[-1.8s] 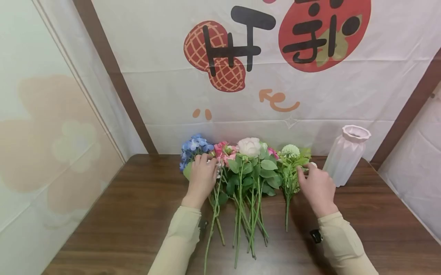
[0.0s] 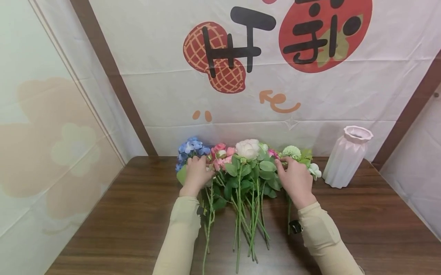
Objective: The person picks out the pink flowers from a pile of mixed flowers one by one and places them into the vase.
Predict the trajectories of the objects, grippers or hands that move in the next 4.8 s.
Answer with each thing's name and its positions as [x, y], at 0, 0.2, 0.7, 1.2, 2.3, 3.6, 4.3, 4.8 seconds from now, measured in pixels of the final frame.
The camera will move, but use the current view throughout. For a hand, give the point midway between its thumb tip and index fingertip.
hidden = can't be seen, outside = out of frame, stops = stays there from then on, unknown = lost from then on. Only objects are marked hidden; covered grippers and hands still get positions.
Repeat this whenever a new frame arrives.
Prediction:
left hand: [203, 167] [206, 166] [221, 176] [210, 177] [211, 174] [214, 162] [221, 166] [220, 172]

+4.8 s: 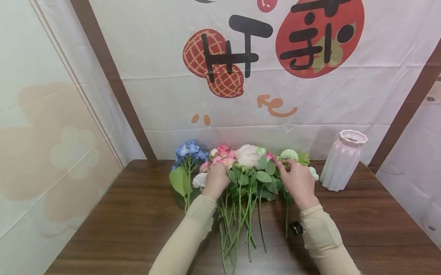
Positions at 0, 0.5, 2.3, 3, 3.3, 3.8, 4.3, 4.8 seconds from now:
pink peony stem with two blooms and a bud: [225, 162] [228, 160] hidden [215, 144] [220, 143] [218, 137] [223, 132] [237, 131]
right hand: [270, 162] [268, 162] [256, 159] [254, 161] [251, 162] [248, 160] [243, 155] [246, 150]

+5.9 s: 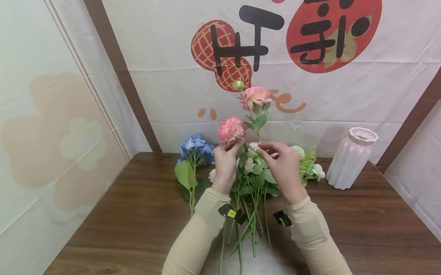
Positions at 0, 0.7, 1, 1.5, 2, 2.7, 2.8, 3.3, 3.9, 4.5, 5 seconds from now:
pink peony stem with two blooms and a bud: [248, 128] [253, 131] [256, 131] [256, 132] [264, 127] [288, 104] [293, 100] [318, 83] [339, 69] [347, 71] [352, 80]
left hand: [234, 136] [240, 139] [243, 141] [243, 142] [224, 144] [206, 153] [203, 153] [191, 158] [179, 162] [171, 166] [162, 166]
right hand: [249, 147] [248, 151] [249, 152] [249, 152] [255, 146] [278, 123] [282, 119] [303, 104] [320, 92] [327, 93] [332, 101]

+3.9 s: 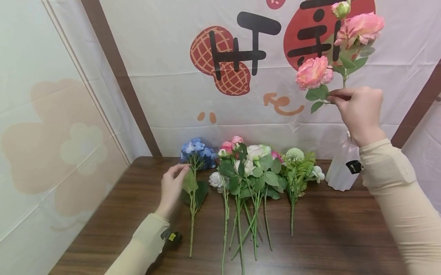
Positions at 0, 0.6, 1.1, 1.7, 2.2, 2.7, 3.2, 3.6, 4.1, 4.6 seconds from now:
pink peony stem with two blooms and a bud: [336, 72] [343, 74] [348, 83] [346, 94] [349, 99] [351, 102] [355, 104] [359, 105] [359, 107] [368, 110]
left hand: [180, 166] [171, 169] [163, 170] unknown
right hand: [317, 95] [324, 95] [329, 103] [330, 113] [331, 119] [337, 121] [340, 125] [343, 126] [343, 121] [345, 125]

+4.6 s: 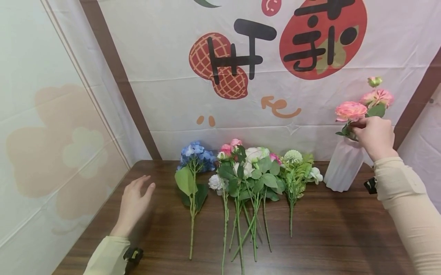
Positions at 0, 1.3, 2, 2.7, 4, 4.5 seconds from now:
left hand: [143, 180] [152, 176] [170, 166] [196, 156] [225, 152] [231, 161]
right hand: [341, 126] [349, 130] [350, 121] [313, 131] [277, 154] [271, 159]

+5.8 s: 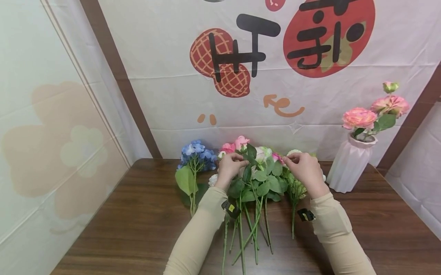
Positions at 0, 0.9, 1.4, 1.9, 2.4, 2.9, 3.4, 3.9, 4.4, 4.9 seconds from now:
single light pink rose: [248, 154] [236, 141] [227, 137] [224, 136] [222, 136] [231, 139] [236, 141] [241, 144] [244, 144] [260, 134]
left hand: [237, 160] [227, 145] [219, 140] [215, 137] [214, 137] [226, 137] [232, 141] [235, 142] [238, 143] [223, 140]
right hand: [274, 159] [278, 156] [279, 155] [273, 154] [263, 151] [259, 146] [250, 150] [251, 154] [255, 152] [271, 141]

